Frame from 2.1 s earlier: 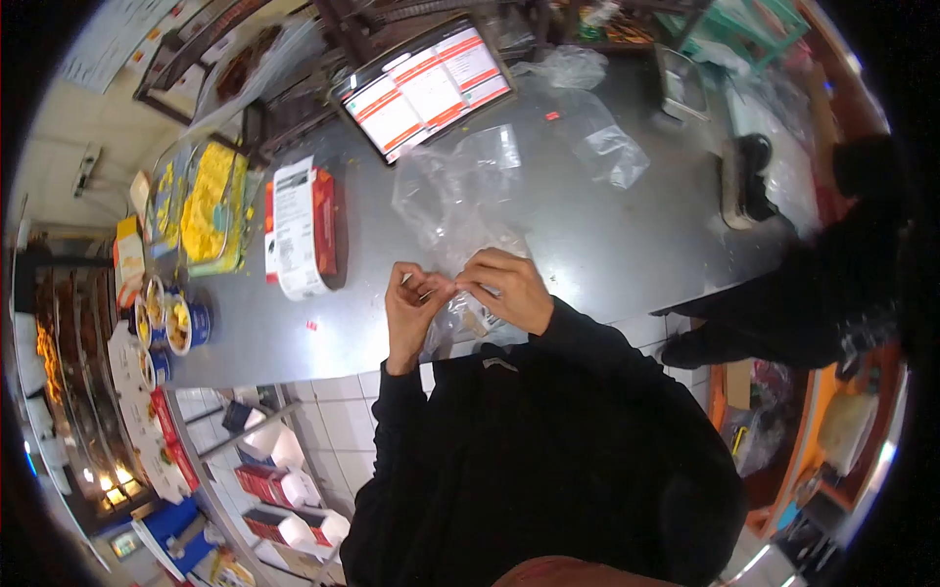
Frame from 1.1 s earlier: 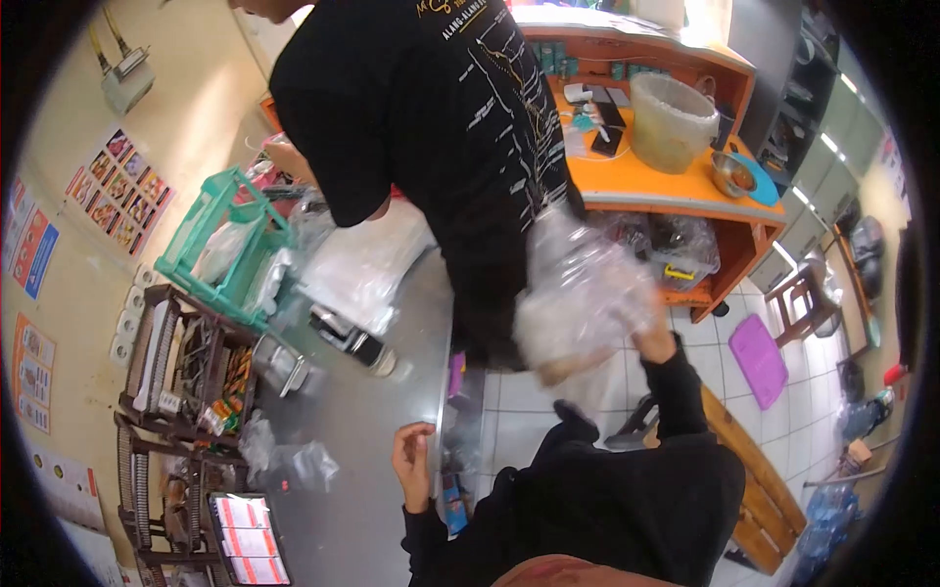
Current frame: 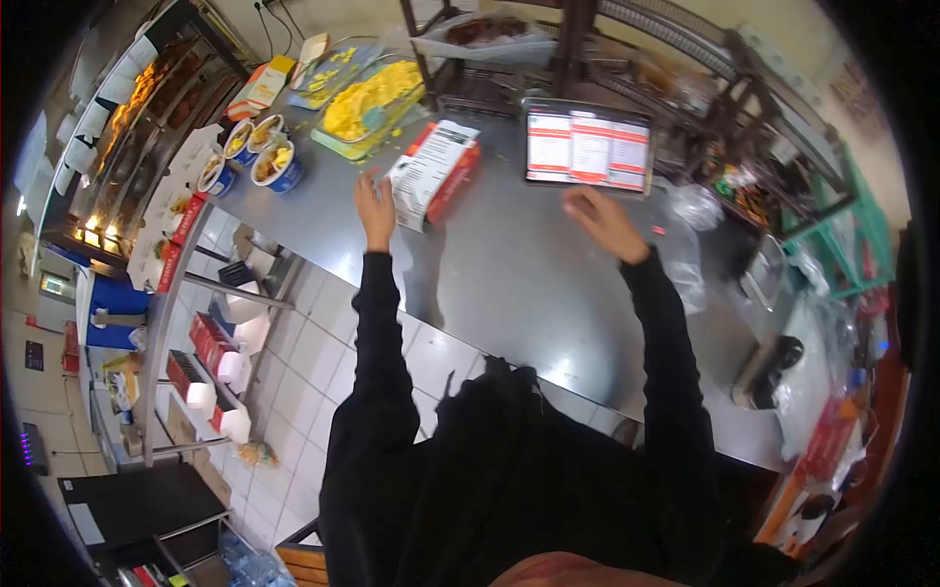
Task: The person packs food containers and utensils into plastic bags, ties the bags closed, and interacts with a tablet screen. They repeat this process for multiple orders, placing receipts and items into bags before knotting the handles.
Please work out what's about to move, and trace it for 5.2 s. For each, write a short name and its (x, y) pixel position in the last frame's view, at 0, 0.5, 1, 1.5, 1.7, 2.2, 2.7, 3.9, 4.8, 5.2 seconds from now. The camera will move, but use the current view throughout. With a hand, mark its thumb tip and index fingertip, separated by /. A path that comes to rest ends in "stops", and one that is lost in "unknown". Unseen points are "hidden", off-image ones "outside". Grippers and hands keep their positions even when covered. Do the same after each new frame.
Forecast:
red food box with receipt: (433, 173) (513, 253) (685, 297) (685, 297) (685, 297) (685, 297) (685, 297) (685, 297) (682, 297) (672, 232)
clear plastic carrier bag: hidden hidden (815, 366) (801, 376) (856, 403) (803, 462) (760, 508) (704, 395) (617, 383) (604, 365)
left hand: (397, 178)/(390, 170) (501, 277)/(479, 246) (657, 256)/(659, 231) (790, 305)/(792, 303) (853, 382)/(871, 352) (822, 412)/(826, 426) (765, 457)/(768, 452) (665, 326)/(686, 324) (509, 413)/(499, 398) (538, 368)/(514, 343)
right hand: (569, 209)/(569, 197) (524, 261)/(548, 220) (837, 381)/(836, 378) (816, 398)/(817, 396) (885, 392)/(885, 388) (825, 509)/(826, 500) (771, 560)/(769, 561) (767, 439)/(776, 431) (701, 333)/(654, 327) (699, 282)/(679, 212)

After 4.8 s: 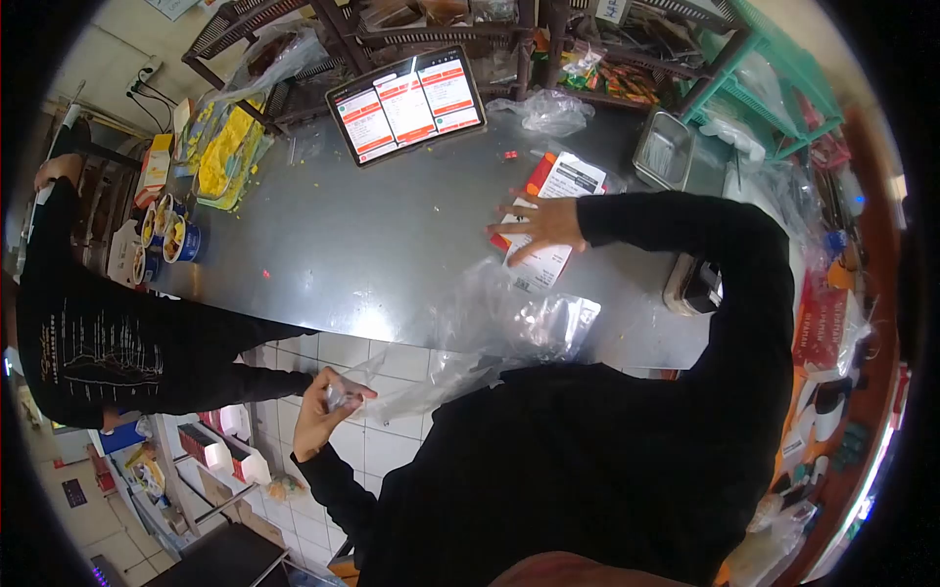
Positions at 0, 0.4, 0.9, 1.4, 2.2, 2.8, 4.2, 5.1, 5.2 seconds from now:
red food box with receipt: (552, 217) (462, 165) (455, 321) (606, 278) (491, 267) (533, 300) (537, 295) (559, 251) (553, 235)
clear plastic carrier bag: (492, 335) (448, 327) (423, 315) (561, 267) (421, 279) (461, 286) (527, 270) (513, 241) (503, 236)
left hand: (357, 399)/(341, 388) (340, 359)/(322, 341) (327, 339)/(297, 305) (397, 227)/(389, 128) (320, 268)/(283, 223) (353, 271)/(324, 194) (516, 275)/(517, 263) (543, 215)/(547, 207) (529, 218)/(531, 208)
right hand: (585, 251)/(512, 265) (495, 211)/(421, 151) (479, 375)/(417, 332) (660, 339)/(632, 311) (421, 319)/(421, 314) (537, 324)/(532, 295) (564, 303)/(557, 264) (626, 208)/(629, 211) (654, 190)/(655, 195)

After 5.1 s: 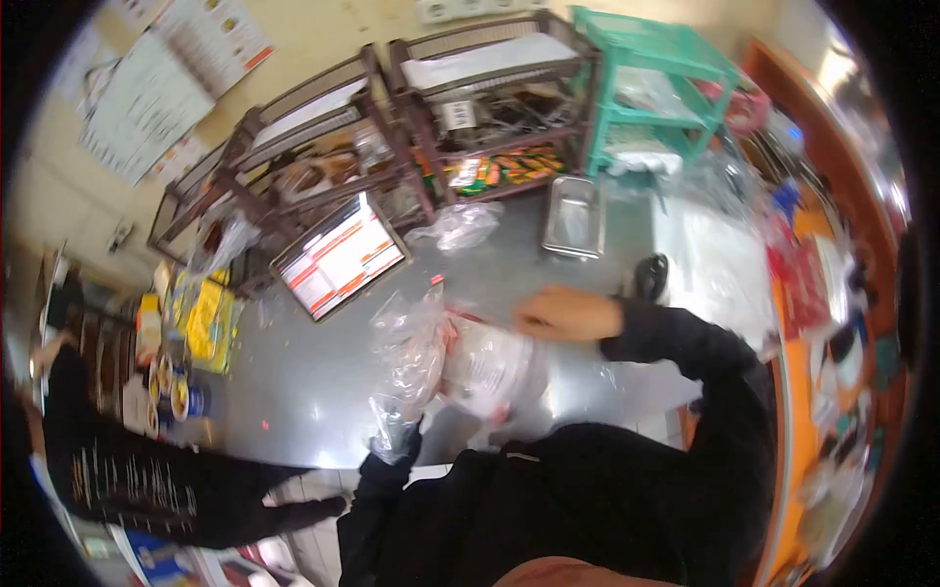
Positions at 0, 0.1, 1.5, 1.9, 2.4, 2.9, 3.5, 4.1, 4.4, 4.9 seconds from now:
red food box with receipt: (479, 365) (470, 353) hidden hidden hidden hidden hidden hidden (374, 399) (385, 408)
clear plastic carrier bag: (445, 364) (435, 362) hidden hidden hidden hidden hidden hidden (356, 403) (372, 394)
thin bag tie: hidden hidden hidden hidden (367, 272) (364, 272) (360, 272) (345, 301) (378, 404) (360, 401)
right hand: (516, 313)/(524, 311) (549, 276)/(556, 279) (522, 207)/(525, 200) (361, 303)/(347, 290) (373, 292)/(361, 283) (377, 289)/(365, 281) (364, 291)/(346, 275) (356, 304)/(346, 295) (373, 398)/(368, 392) (373, 412)/(364, 402)

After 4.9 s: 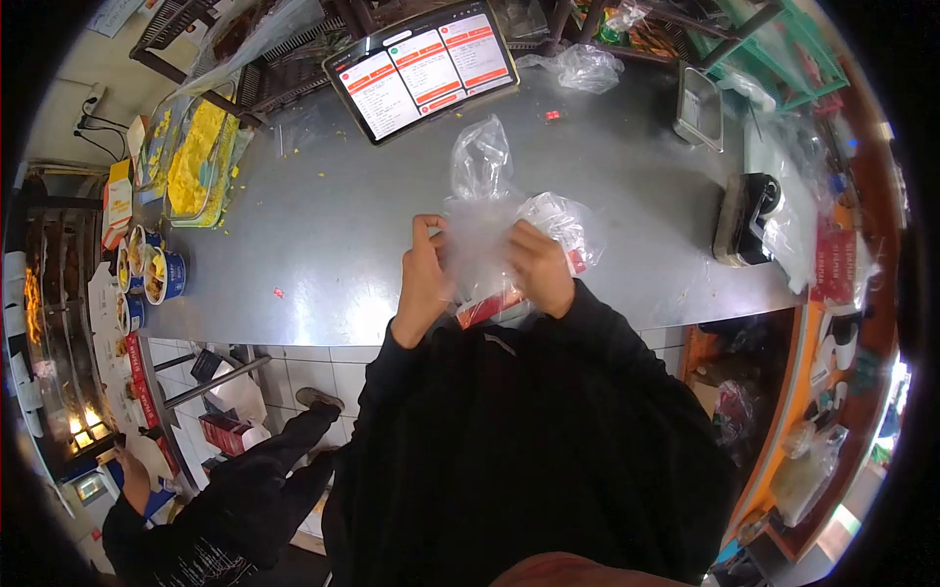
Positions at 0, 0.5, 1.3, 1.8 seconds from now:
red food box with receipt: (521, 261) (518, 263) (533, 256) (600, 277)
clear plastic carrier bag: (504, 239) (504, 236) (509, 228) (576, 273)
thin bag tie: (490, 249) (454, 244) (470, 249) hidden
left hand: (464, 249)/(448, 228) (465, 256)/(439, 241) (473, 260)/(451, 242) (494, 282)/(495, 257)
right hand: (499, 266)/(491, 250) (488, 260)/(487, 251) (497, 253)/(495, 244) (594, 303)/(594, 277)

